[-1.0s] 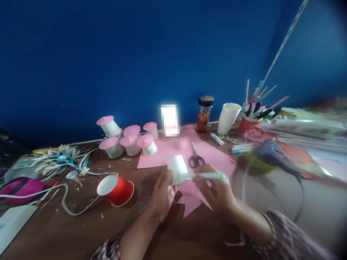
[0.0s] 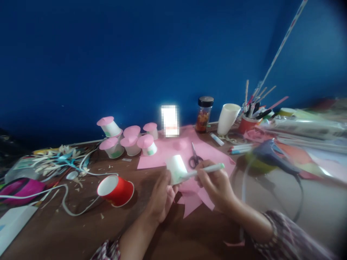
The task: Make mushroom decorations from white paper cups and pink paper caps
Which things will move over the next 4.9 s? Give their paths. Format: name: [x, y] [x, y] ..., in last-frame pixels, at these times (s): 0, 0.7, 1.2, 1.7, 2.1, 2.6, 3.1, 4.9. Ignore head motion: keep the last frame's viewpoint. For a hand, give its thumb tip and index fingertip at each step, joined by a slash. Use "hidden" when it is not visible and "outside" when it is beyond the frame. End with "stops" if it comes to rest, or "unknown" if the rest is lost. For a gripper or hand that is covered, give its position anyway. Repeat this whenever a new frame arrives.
white marker with green tip: [202, 171] [202, 171] [203, 177] [205, 175] [203, 177] [205, 175] [204, 177] [206, 179]
right hand: [199, 170]/[198, 175] [199, 169]/[198, 177] [198, 177]/[199, 182] [200, 172]/[196, 174] [195, 176]/[193, 176] [196, 174]/[193, 174] [196, 174]/[194, 175] [197, 177]/[194, 178]

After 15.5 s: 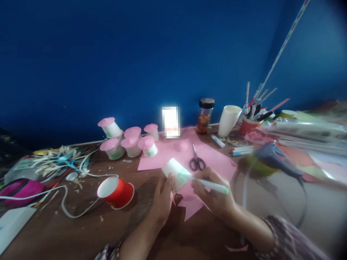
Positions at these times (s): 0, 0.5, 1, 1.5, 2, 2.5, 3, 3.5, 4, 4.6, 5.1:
white marker with green tip: [207, 184] [207, 182] [207, 183] [207, 179] [206, 179] [203, 178] [204, 178] [204, 179] [205, 178] [201, 178] [203, 180]
left hand: [171, 173]/[177, 172] [172, 173]/[176, 174] [171, 173]/[176, 172] [171, 171]/[177, 170] [171, 172]/[177, 170] [170, 172]/[176, 171] [170, 171]/[176, 169] [171, 171]/[177, 170] [171, 171]/[176, 170] [165, 171]/[177, 172] [163, 170]/[177, 170]
right hand: [195, 181]/[197, 182] [195, 180]/[197, 182] [196, 181]/[198, 183] [197, 178]/[198, 180] [196, 177]/[198, 181] [195, 179]/[193, 177] [195, 175]/[193, 176] [194, 177]/[194, 177] [195, 176]/[195, 179] [193, 178]/[193, 178] [193, 179]/[193, 179]

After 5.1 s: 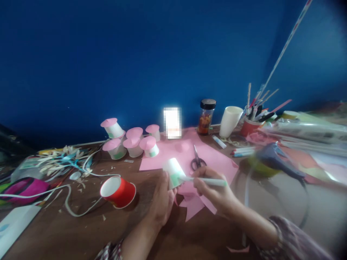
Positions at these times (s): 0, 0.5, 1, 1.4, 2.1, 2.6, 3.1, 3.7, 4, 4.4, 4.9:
left hand: [165, 170]/[178, 170] [168, 171]/[179, 169] [168, 170]/[179, 170] [168, 170]/[179, 170] [169, 170]/[179, 169] [168, 171]/[177, 169] [173, 172]/[178, 171] [169, 171]/[180, 169] stops

